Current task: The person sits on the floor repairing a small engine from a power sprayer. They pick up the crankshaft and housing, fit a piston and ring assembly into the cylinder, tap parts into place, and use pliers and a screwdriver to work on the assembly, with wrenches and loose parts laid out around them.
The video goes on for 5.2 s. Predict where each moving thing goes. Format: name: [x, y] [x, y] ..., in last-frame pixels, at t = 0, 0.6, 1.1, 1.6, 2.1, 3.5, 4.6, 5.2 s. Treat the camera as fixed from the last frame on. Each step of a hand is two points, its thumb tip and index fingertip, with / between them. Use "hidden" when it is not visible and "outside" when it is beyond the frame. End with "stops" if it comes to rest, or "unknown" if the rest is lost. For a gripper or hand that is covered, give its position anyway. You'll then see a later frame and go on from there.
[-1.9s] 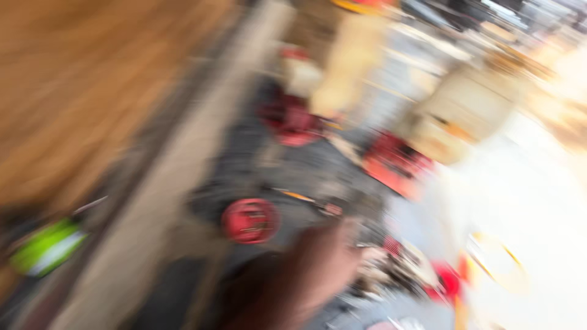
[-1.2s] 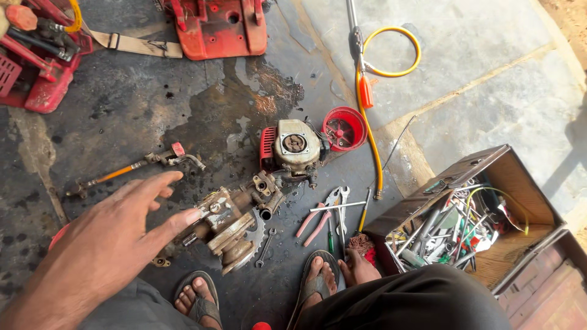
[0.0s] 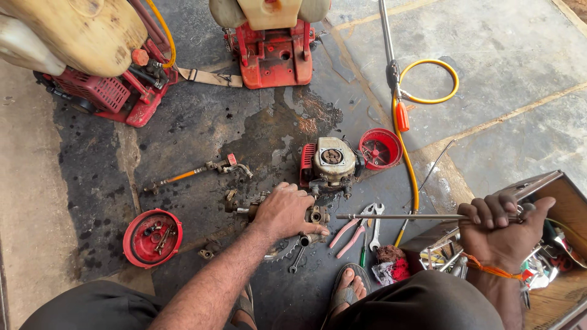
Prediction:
steel T-handle socket wrench: [431, 217] [423, 213] [408, 216] [412, 219] [406, 220] [408, 191] [427, 221] [418, 221]
left hand: [326, 237]/[305, 207] [325, 237]/[304, 207] [323, 238]/[301, 210] [326, 236]/[302, 207] [318, 194]/[292, 205] stops
right hand: [557, 207]/[509, 222] [526, 196]/[498, 202] [468, 201]/[473, 207] [467, 207]/[451, 203] [438, 207]/[459, 227] [472, 168]/[453, 156] [525, 206]/[512, 220] [495, 208]/[489, 208]

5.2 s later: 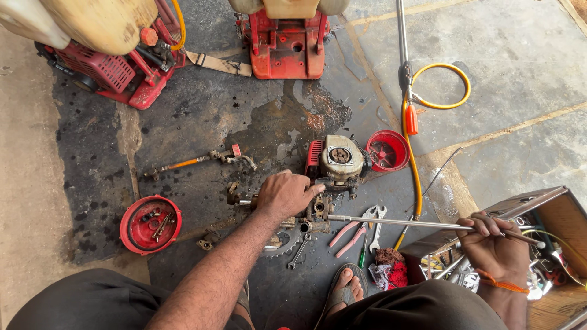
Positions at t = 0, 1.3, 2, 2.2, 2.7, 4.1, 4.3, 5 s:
steel T-handle socket wrench: [420, 224] [431, 232] [416, 209] [424, 211] [420, 209] [331, 287] stops
left hand: [323, 189]/[300, 197] [321, 186]/[301, 195] [324, 186]/[303, 194] [324, 186]/[305, 194] [324, 186]/[305, 193] [294, 202]/[278, 183] [254, 229]/[244, 196] [213, 223]/[198, 191]
right hand: [498, 216]/[492, 216] [508, 212]/[479, 193] [485, 202]/[469, 193] [498, 198]/[477, 185] [505, 204]/[476, 190] [364, 236]/[356, 240] [345, 221]/[337, 222] [337, 213]/[335, 219]

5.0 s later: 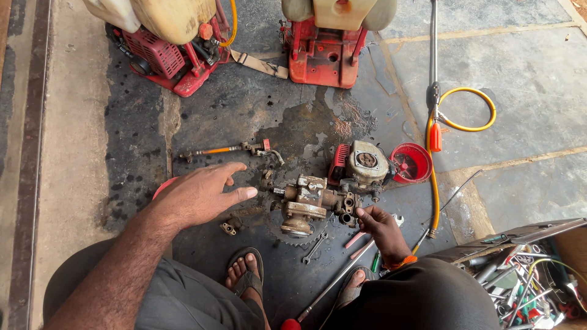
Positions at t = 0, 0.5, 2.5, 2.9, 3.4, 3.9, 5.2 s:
metal pump and gear housing assembly: [312, 204] [312, 204] [312, 204] [312, 204] [312, 204] [312, 204] [298, 199]
long steel bolt: [358, 213] hidden hidden hidden hidden hidden [339, 211]
left hand: [252, 193]/[238, 165] [250, 190]/[238, 163] outside outside/[0, 303] [262, 56]/[245, 26] unknown
right hand: [357, 207]/[354, 213] [361, 212]/[358, 214] outside outside [198, 214]/[200, 211] [410, 168]/[397, 166] [340, 204]/[338, 207]

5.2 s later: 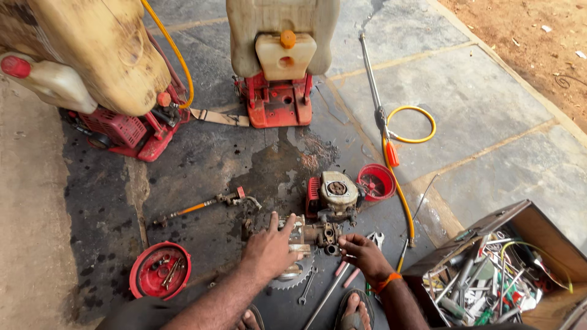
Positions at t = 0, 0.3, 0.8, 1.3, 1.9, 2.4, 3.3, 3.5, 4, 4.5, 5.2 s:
long steel bolt: [339, 243] [342, 242] [340, 244] [345, 246] [346, 244] [352, 243] [353, 241] [369, 234] hidden hidden hidden
left hand: [302, 255]/[289, 213] [300, 259]/[284, 212] [299, 263]/[285, 213] [301, 263]/[287, 214] stops
right hand: [339, 235]/[337, 238] [337, 233]/[339, 241] [339, 238]/[341, 244] [339, 242]/[340, 244] [344, 238]/[344, 243] [358, 240]/[354, 239] [361, 231]/[360, 231] [382, 221]/[376, 221] [338, 223]/[339, 233] [338, 226]/[339, 232] [341, 227]/[340, 233]

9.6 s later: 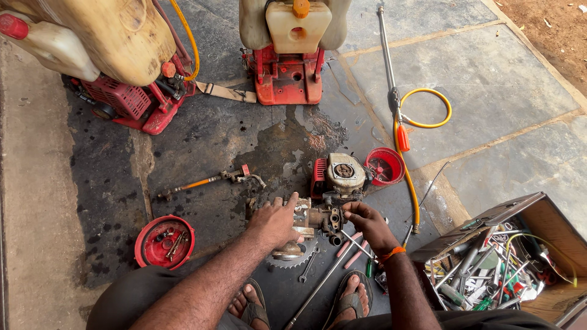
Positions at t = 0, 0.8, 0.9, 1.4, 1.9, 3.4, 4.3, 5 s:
long steel bolt: hidden hidden hidden hidden hidden [319, 194] [75, 261] [158, 260]
long steel bolt: [344, 212] [346, 211] [344, 211] [347, 211] [351, 212] [319, 194] [75, 261] [158, 260]
left hand: [303, 243]/[293, 193] [302, 243]/[293, 193] [303, 243]/[293, 193] [302, 244]/[293, 193] [303, 244]/[293, 193] [286, 180]/[290, 190] [89, 249]/[92, 233] [179, 174]/[157, 149]
right hand: [346, 211]/[342, 210] [347, 209]/[343, 212] [347, 208]/[344, 214] [349, 211]/[347, 213] [354, 208]/[350, 211] [335, 192]/[321, 187] [347, 197]/[349, 186] [347, 212]/[345, 203]

